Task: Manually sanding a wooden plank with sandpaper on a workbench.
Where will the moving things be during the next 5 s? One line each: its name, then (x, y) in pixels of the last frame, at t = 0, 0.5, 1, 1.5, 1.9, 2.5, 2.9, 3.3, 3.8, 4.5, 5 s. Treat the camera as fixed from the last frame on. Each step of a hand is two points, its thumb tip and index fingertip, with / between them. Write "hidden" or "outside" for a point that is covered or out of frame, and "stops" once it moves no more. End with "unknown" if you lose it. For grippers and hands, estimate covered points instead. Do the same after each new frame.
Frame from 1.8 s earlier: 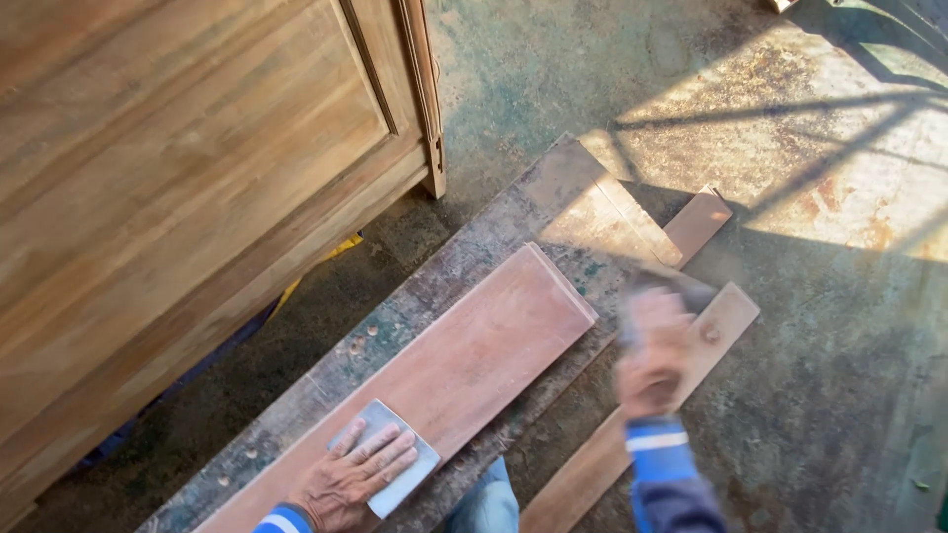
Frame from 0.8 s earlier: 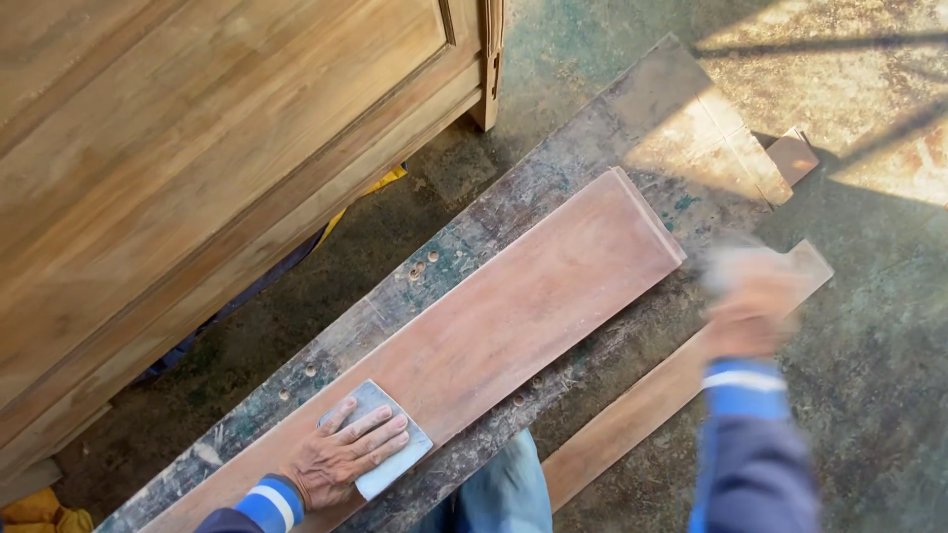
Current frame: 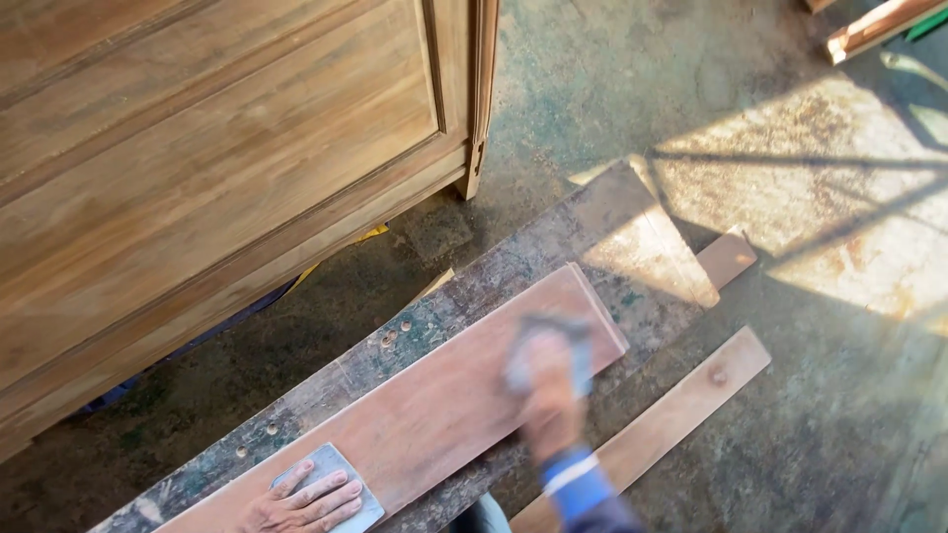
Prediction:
worn gray and blue sandpaper: (548, 352) (607, 249) (461, 336) (375, 406) (520, 312) (564, 294) (505, 330) (387, 429) (450, 394) (480, 389) (431, 463)
left hand: (331, 530)/(356, 500) (334, 532)/(365, 507) outside/(365, 509) outside/(372, 506) outside/(365, 512) outside/(363, 505) outside/(366, 500) outside/(360, 501) (323, 532)/(357, 495) outside/(357, 491) (325, 529)/(363, 490)
right hand: (536, 383)/(533, 343) (593, 279)/(589, 259) (462, 366)/(456, 344) (403, 431)/(357, 415) (497, 334)/(505, 307) (576, 313)/(572, 288) (486, 373)/(458, 339) (391, 461)/(362, 437) (440, 420)/(436, 387) (472, 415)/(459, 381) (419, 494)/(412, 457)

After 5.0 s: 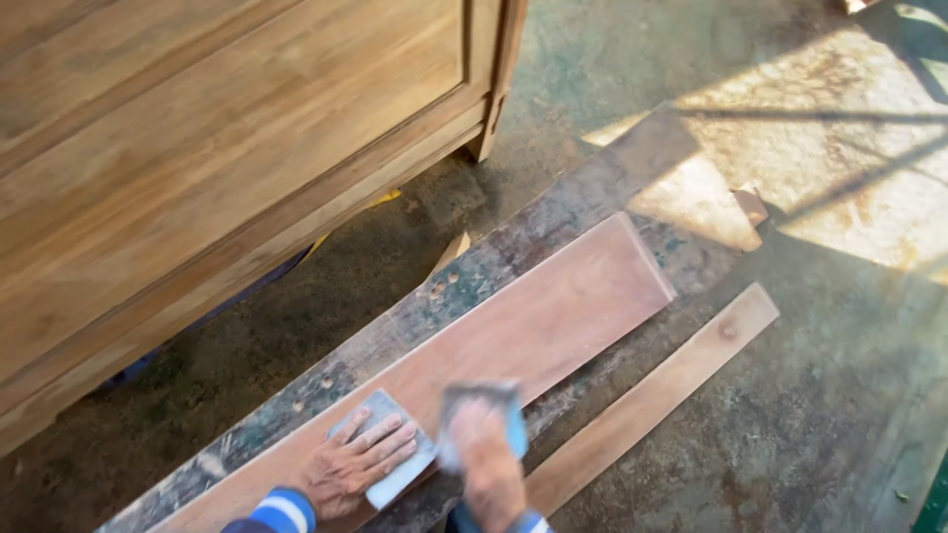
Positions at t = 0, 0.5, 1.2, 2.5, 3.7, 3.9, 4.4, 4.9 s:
light blue square sanding pad: (385, 447) (381, 453) (371, 450) (576, 303) (434, 434) (529, 452) (523, 494) (413, 405)
worn gray and blue sandpaper: (481, 422) (469, 431) (514, 413) (673, 417) (631, 362) (583, 383) (590, 460) (604, 360)
left hand: (379, 487)/(415, 450) (378, 496)/(412, 452) (360, 502)/(403, 446) (564, 340)/(605, 294) (436, 492)/(441, 453) (511, 434)/(527, 423) (512, 469)/(528, 453) (412, 423)/(430, 383)
right hand: (471, 451)/(463, 416) (473, 445)/(457, 414) (501, 435)/(493, 413) (699, 437)/(699, 414) (653, 365)/(649, 360) (591, 415)/(588, 398) (583, 494)/(589, 387) (601, 376)/(604, 348)

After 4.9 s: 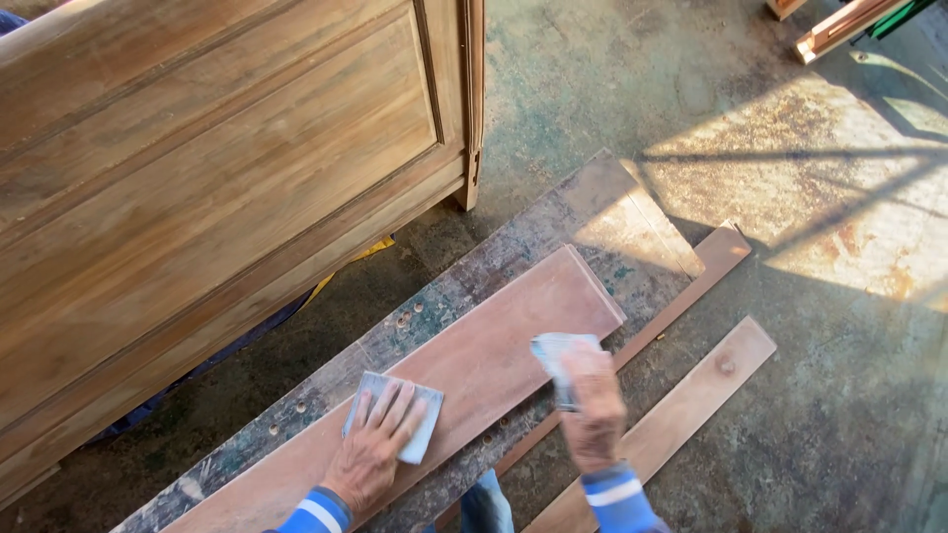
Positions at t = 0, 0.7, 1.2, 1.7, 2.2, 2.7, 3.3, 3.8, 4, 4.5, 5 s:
light blue square sanding pad: (396, 417) (398, 425) (399, 426) (398, 424) (402, 428) (360, 477) (271, 517) (299, 497) (405, 388) (377, 427) outside
worn gray and blue sandpaper: (567, 364) (493, 398) (486, 426) (531, 397) (489, 354) (459, 342) (405, 383) (457, 395) (538, 364) (532, 367) (477, 388)
left hand: (395, 435)/(411, 395) (407, 449)/(422, 413) (407, 447)/(421, 412) (405, 450)/(418, 408) (409, 453)/(423, 411) (359, 504)/(379, 463) outside/(295, 498) (303, 523)/(321, 475) (409, 417)/(423, 374) (393, 457)/(395, 410) outside/(287, 522)
right hand: (567, 380)/(566, 352) (496, 420)/(484, 384) (487, 436)/(481, 405) (531, 415)/(518, 384) (504, 377)/(478, 344) (480, 365)/(445, 345) (432, 403)/(389, 377) (462, 417)/(444, 386) (537, 395)/(522, 356) (528, 393)/(515, 359) (473, 413)/(464, 378)

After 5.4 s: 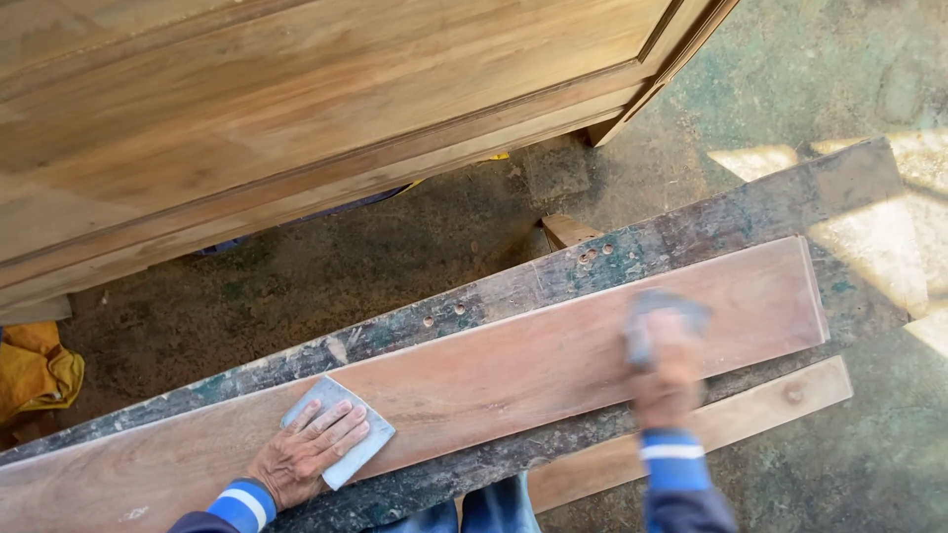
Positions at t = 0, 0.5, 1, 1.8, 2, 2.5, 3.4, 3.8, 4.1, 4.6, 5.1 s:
light blue square sanding pad: (339, 431) (335, 431) (334, 431) (329, 435) (329, 438) (332, 439) (461, 416) (481, 363) (389, 386) stops
worn gray and blue sandpaper: (665, 327) (586, 339) (531, 349) (781, 284) (470, 411) (581, 372) (690, 345) (645, 376) (615, 399) (566, 423) (539, 419)
left hand: (346, 468)/(367, 426) (345, 469)/(362, 426) (341, 459)/(361, 432) (344, 454)/(357, 434) (339, 463)/(354, 431) (334, 466)/(357, 427) (451, 436)/(490, 410) (463, 392)/(487, 354) (409, 412)/(413, 369) stops
right hand: (628, 337)/(654, 314) (563, 360)/(577, 324) (528, 374)/(519, 335) (716, 294)/(734, 270) (462, 443)/(460, 403) (561, 391)/(570, 357) (656, 354)/(666, 329) (639, 401)/(625, 367) (615, 426)/(585, 402) (580, 438)/(549, 417) (562, 434)/(534, 412)

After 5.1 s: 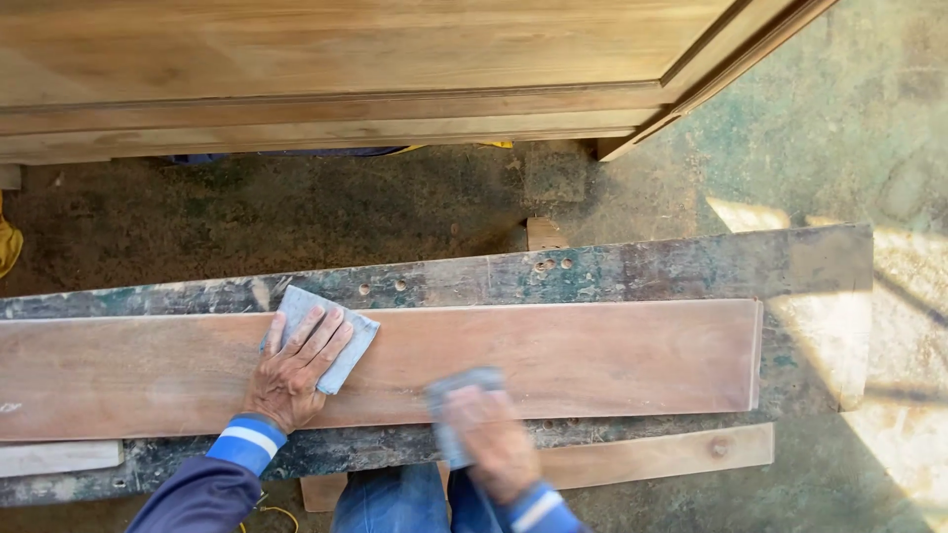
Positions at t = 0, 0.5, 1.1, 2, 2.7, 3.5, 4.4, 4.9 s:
light blue square sanding pad: (321, 338) (410, 374) (421, 390) (201, 370) (196, 374) (199, 379) (184, 376) (84, 375)
worn gray and blue sandpaper: (467, 412) (547, 407) (684, 402) (527, 403) (455, 394) (401, 330) (331, 318) (408, 354)
left hand: (331, 367)/(349, 327) (396, 394)/(442, 373) (406, 410)/(454, 402) (190, 397)/(227, 377) (190, 412)/(223, 385) (191, 415)/(227, 392) (168, 412)/(209, 388) (75, 406)/(107, 379)
right hand: (485, 433)/(462, 404) (564, 425)/(554, 391) (656, 416)/(670, 383) (493, 407)/(505, 383) (433, 406)/(444, 379) (401, 352)/(384, 318) (336, 347)/(323, 305) (390, 363)/(401, 338)

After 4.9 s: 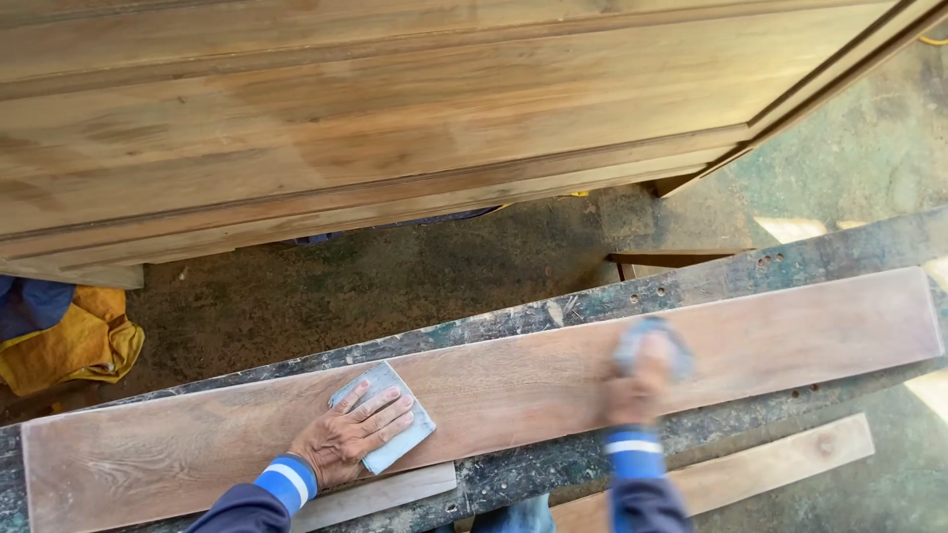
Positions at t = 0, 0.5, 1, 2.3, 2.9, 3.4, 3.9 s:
light blue square sanding pad: (384, 416) (378, 416) (380, 415) (374, 416) (599, 360) (455, 393) (453, 394)
worn gray and blue sandpaper: (652, 348) (657, 330) (650, 356) (460, 414) (707, 377) (637, 367) (673, 365)
left hand: (378, 447)/(408, 416) (386, 454)/(408, 415) (384, 454)/(409, 414) (381, 455)/(405, 410) (586, 385)/(618, 362) (464, 427)/(482, 388) (459, 425)/(480, 388)
right hand: (629, 361)/(644, 335) (601, 342)/(608, 324) (617, 368)/(629, 345) (490, 421)/(471, 387) (680, 394)/(691, 366) (620, 383)/(628, 357) (647, 382)/(653, 359)

